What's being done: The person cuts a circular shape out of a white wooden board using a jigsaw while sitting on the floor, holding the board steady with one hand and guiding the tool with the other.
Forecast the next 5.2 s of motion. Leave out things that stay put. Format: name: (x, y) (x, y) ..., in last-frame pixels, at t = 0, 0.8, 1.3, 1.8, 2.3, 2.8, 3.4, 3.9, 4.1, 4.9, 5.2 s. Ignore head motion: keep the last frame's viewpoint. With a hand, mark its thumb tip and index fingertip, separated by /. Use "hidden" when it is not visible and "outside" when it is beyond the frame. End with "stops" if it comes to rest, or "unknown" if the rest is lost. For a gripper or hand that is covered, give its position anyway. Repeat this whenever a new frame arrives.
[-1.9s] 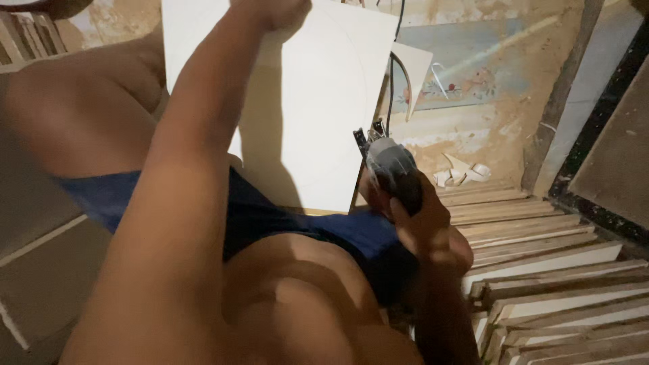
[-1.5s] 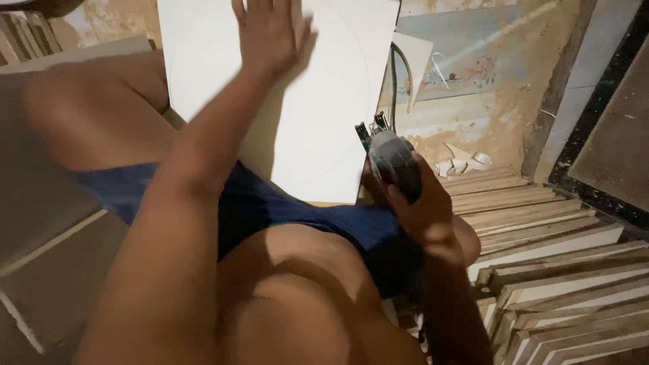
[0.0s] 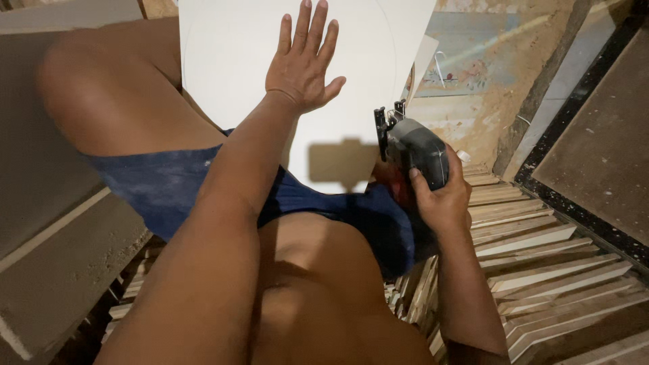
black and red jigsaw: (415, 154) (412, 150) (411, 145) (412, 140) (413, 136) (416, 132) (418, 121) (419, 113) (421, 110) (423, 94) (425, 88)
right hand: (416, 173)/(445, 147) (413, 166)/(444, 141) (413, 162)/(444, 139) (414, 157)/(447, 132) (416, 151)/(453, 127) (419, 144)/(455, 121) (422, 135)/(456, 108) (425, 128)/(459, 100) (425, 124)/(459, 95) (430, 109)/(462, 76) (433, 103)/(463, 70)

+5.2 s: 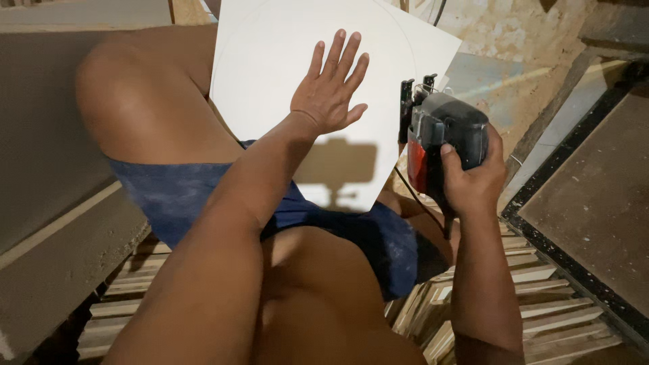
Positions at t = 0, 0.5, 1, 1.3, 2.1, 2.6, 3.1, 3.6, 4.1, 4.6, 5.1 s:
black and red jigsaw: (445, 134) (448, 124) (450, 116) (451, 111) (454, 96) (455, 89) (455, 82) (455, 70) (455, 59) (449, 49) (446, 37)
right hand: (451, 148)/(483, 123) (453, 139)/(486, 111) (456, 130)/(486, 102) (458, 125)/(487, 97) (463, 110)/(491, 80) (466, 104)/(491, 71) (466, 95)/(491, 62) (466, 85)/(490, 49) (466, 73)/(488, 36) (462, 65)/(484, 24) (458, 54)/(476, 11)

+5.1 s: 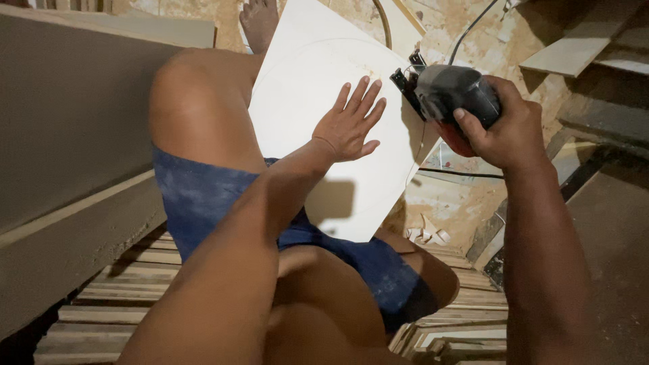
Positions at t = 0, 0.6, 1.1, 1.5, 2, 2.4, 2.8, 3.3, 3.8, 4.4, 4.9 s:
white wooden board: (337, 126) (337, 127) (338, 127) (339, 125) (339, 125) (339, 124) (339, 124) (338, 123) (337, 123) (373, 123) (331, 121)
black and red jigsaw: (454, 98) (452, 89) (449, 87) (450, 83) (446, 76) (443, 73) (441, 72) (433, 72) (431, 76) (510, 255) (473, 258)
left hand: (375, 144)/(384, 100) (376, 144)/(384, 100) (376, 144)/(383, 101) (377, 145)/(385, 100) (379, 144)/(387, 103) (379, 144)/(386, 103) (380, 144)/(386, 102) (380, 144)/(386, 101) (355, 100)/(334, 73) outside/(344, 6) (439, 85)/(411, 78)
right hand: (464, 113)/(481, 82) (462, 105)/(480, 73) (459, 101)/(479, 66) (459, 98)/(476, 62) (457, 90)/(473, 55) (456, 89)/(471, 52) (452, 85)/(468, 48) (443, 79)/(464, 47) (433, 82)/(457, 56) (515, 268)/(548, 256) (471, 278)/(499, 264)

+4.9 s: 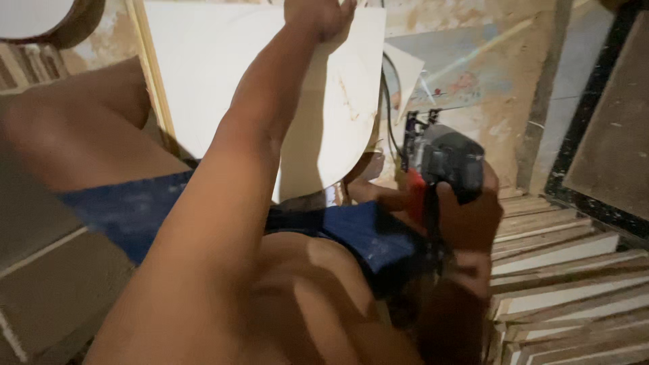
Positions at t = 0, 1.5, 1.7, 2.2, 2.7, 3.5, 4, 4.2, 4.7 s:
white wooden board: (269, 96) (270, 110) stops
black and red jigsaw: (444, 166) (391, 170) (392, 169) (391, 165) (387, 161) (389, 151) (389, 144) (388, 141) (388, 135)
left hand: (347, 9)/(325, 19) (322, 122)/(309, 74) stops
right hand: (447, 187)/(479, 162) (390, 189)/(425, 170) (391, 188)/(426, 168) (390, 181)/(426, 165) (386, 175)/(423, 158) (392, 165)/(421, 142) (392, 158)/(421, 133) (392, 154)/(418, 129) (392, 148)/(417, 122)

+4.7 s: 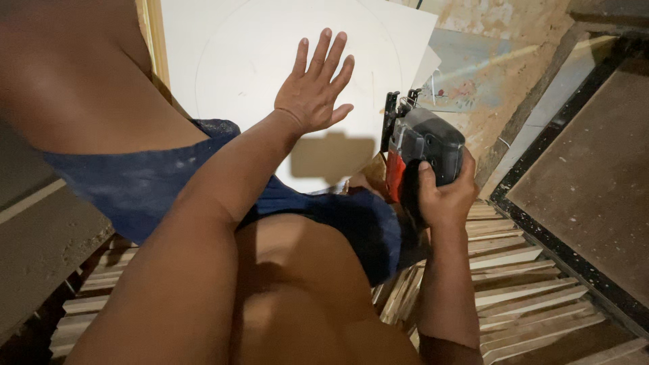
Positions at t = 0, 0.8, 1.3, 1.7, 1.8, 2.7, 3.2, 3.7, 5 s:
black and red jigsaw: (425, 149) (429, 137) (432, 128) (434, 120) (434, 116) (435, 99) (434, 89) (434, 80) (427, 55)
right hand: (428, 165)/(457, 145) (434, 154)/(463, 133) (437, 146)/(467, 121) (441, 138)/(472, 112) (442, 135)/(470, 108) (445, 118)/(471, 87) (445, 108)/(468, 76) (444, 98)/(468, 65) (439, 78)/(460, 30)

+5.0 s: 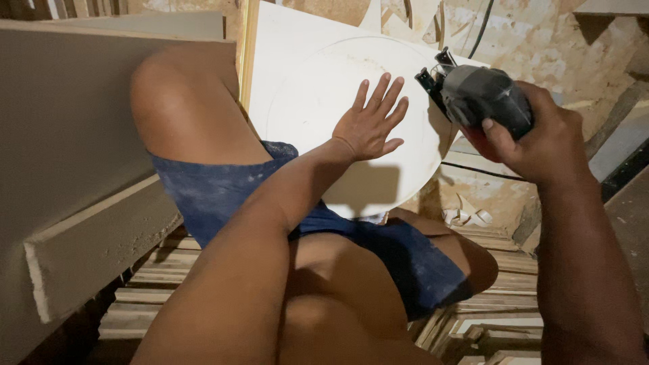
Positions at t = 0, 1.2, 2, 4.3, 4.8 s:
black and red jigsaw: (482, 103) (475, 82) (464, 70) (469, 200) (467, 218)
right hand: (493, 125)/(517, 84) (489, 104)/(508, 58) (479, 92)/(491, 46) (469, 216)/(500, 200) (462, 235)/(469, 234)

